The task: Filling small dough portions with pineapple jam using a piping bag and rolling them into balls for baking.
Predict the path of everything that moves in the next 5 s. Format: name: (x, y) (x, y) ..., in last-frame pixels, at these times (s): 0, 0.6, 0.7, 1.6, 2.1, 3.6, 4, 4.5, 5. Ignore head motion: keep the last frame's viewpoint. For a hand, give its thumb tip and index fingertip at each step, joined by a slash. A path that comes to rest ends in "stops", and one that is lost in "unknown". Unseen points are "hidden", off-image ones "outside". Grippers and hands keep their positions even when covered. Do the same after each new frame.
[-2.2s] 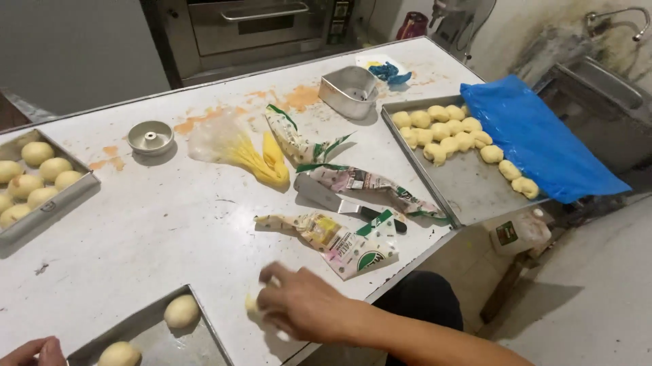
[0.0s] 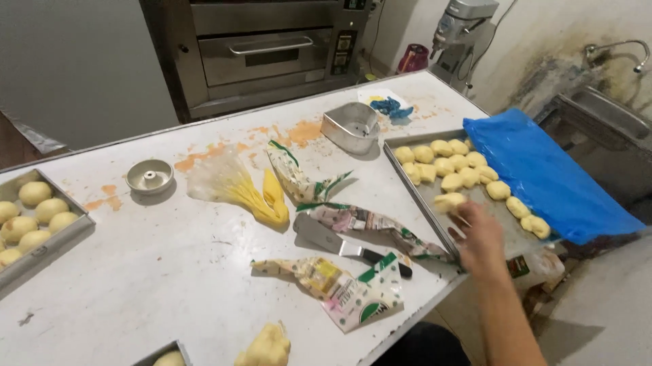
pale yellow dough portion: (448, 202) outside outside outside outside outside outside outside outside
left hand: (278, 328)/(276, 349) outside outside outside outside outside outside outside outside
right hand: (459, 207)/(459, 201) outside outside/(290, 348) outside/(313, 338) outside outside outside (313, 291)/(319, 268) (333, 296)/(326, 257)

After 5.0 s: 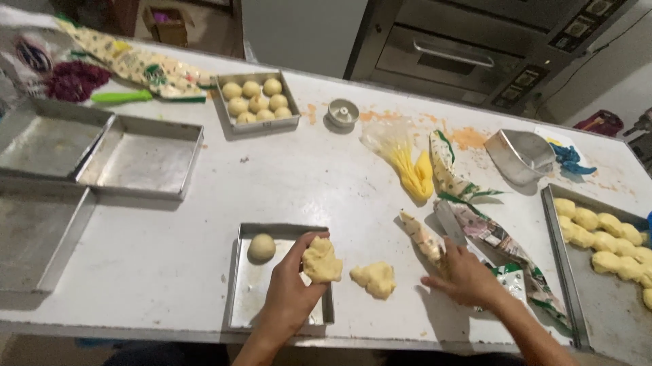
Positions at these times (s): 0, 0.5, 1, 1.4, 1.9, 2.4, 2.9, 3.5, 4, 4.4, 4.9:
pale yellow dough portion: (321, 261) (323, 269) (328, 272) (337, 284) (338, 285) (334, 282) (344, 300) (346, 263) (351, 275) (346, 277) (360, 290)
patterned piping bag with yellow label: (443, 259) (432, 244) (440, 255) (396, 273) (482, 283) (467, 280) (456, 288) stops
left hand: (326, 281)/(330, 237) (327, 285)/(331, 245) (328, 294)/(338, 249) (339, 304)/(346, 258) (338, 305)/(351, 262) (349, 305)/(351, 259) (341, 311)/(337, 244) (313, 256)/(323, 254) (337, 282)/(350, 263) (339, 279)/(340, 262) (345, 284)/(355, 269)
right hand: (432, 275)/(440, 243) (417, 249)/(426, 234) (441, 265)/(418, 238) (396, 291)/(393, 271) (375, 302)/(396, 290) (393, 249)/(390, 233) (359, 286)/(350, 286) (385, 266)/(380, 265) (361, 281)/(365, 269) (362, 282)/(362, 277) (376, 277)/(381, 259)

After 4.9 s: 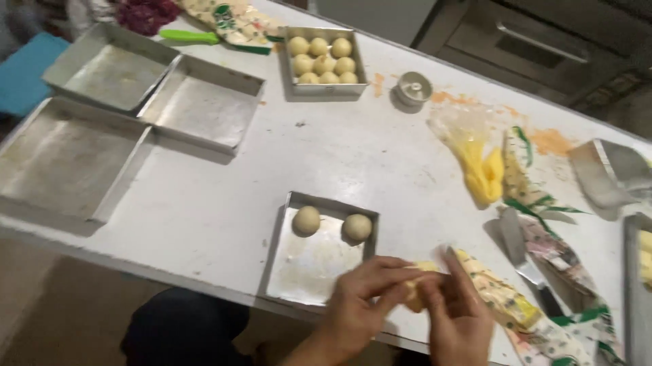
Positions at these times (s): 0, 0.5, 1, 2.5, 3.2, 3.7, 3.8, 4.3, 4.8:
pale yellow dough portion: (416, 292) (413, 293) (381, 286) (388, 279) (400, 296) (389, 293) (357, 274) hidden hidden
round dough ball: (307, 220) (307, 220) (307, 220) (307, 220) (307, 220) (307, 220) (307, 220) (307, 220) (291, 220)
left hand: (405, 285)/(419, 270) (407, 293)/(420, 281) (403, 298)/(382, 212) (402, 294)/(410, 263) (411, 320)/(417, 278) (395, 313)/(407, 281) (366, 290)/(377, 266) (287, 284)/(295, 289) (282, 283)/(290, 269)
right hand: (433, 281)/(440, 261) (421, 292)/(428, 282) (401, 307)/(416, 269) (412, 295)/(407, 278) (424, 305)/(421, 293) (416, 306)/(411, 286) (424, 300)/(424, 264) (362, 275)/(355, 256) (293, 226)/(299, 215)

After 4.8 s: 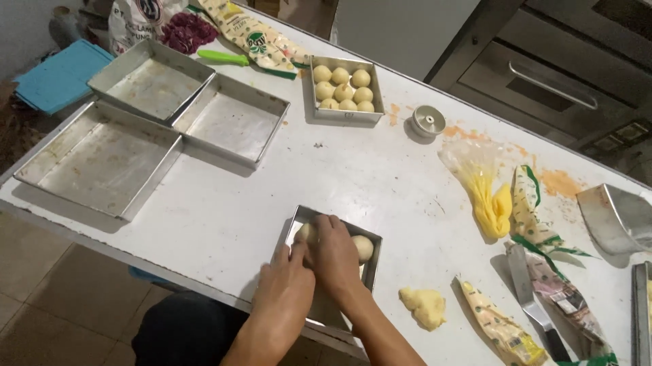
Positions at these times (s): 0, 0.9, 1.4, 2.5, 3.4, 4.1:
pale yellow dough portion: (424, 306) (424, 306) (424, 306) (442, 326) (428, 325) (462, 294)
left hand: (292, 298)/(301, 284) (301, 292)/(309, 283) (378, 295)/(377, 278) (468, 291)/(467, 287) (444, 321)/(440, 288) (411, 276)/(415, 254)
right hand: (308, 242)/(315, 232) (335, 319)/(336, 311) (474, 333)/(467, 322) (442, 317)/(444, 296) (440, 318)/(436, 298) (497, 306)/(488, 296)

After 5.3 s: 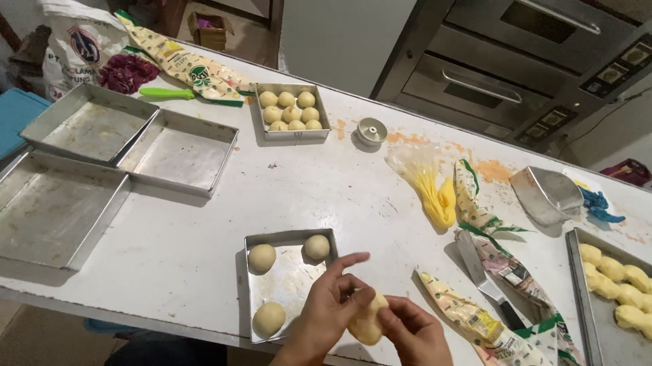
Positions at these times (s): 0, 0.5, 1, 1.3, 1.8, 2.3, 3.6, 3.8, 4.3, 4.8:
pale yellow dough portion: (368, 317) (362, 290) (367, 298) (365, 295) (369, 301) (359, 290) (369, 307) (368, 304) (363, 305) (376, 300)
patterned piping bag with yellow label: (485, 326) (485, 326) (495, 329) (508, 328) (502, 316) (483, 303) stops
left hand: (373, 290)/(374, 262) (374, 300)/(377, 278) (372, 309)/(380, 276) (382, 313)/(377, 277) (382, 315)/(383, 283) (388, 310)/(374, 274) (384, 322)/(381, 275) (384, 316)/(382, 282) (388, 316)/(379, 297) (397, 326)/(378, 257)
right hand: (385, 310)/(381, 297) (346, 360)/(382, 295) (429, 300)/(440, 288) (412, 319)/(417, 297) (395, 320)/(413, 313) (412, 328)/(410, 276) (372, 317)/(374, 302) (368, 315)/(377, 302) (392, 325)/(405, 294) (417, 310)/(408, 303)

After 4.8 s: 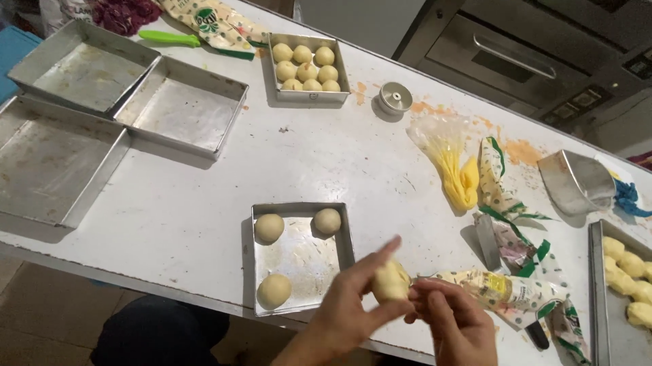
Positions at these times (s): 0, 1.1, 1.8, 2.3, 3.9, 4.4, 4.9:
pale yellow dough portion: (390, 283) (393, 285) (402, 296) (393, 292) hidden hidden (352, 283)
pale yellow dough portion: (640, 314) (640, 314) (640, 314) (640, 314) (640, 314) outside (588, 341)
left hand: (414, 314)/(397, 239) (405, 304)/(407, 272) (405, 323)/(413, 268) (407, 313)/(412, 282) unknown
right hand: (432, 295)/(422, 287) (402, 321)/(412, 291) (425, 302)/(421, 288) (415, 314)/(408, 294) outside (651, 315)/outside outside/(610, 321)

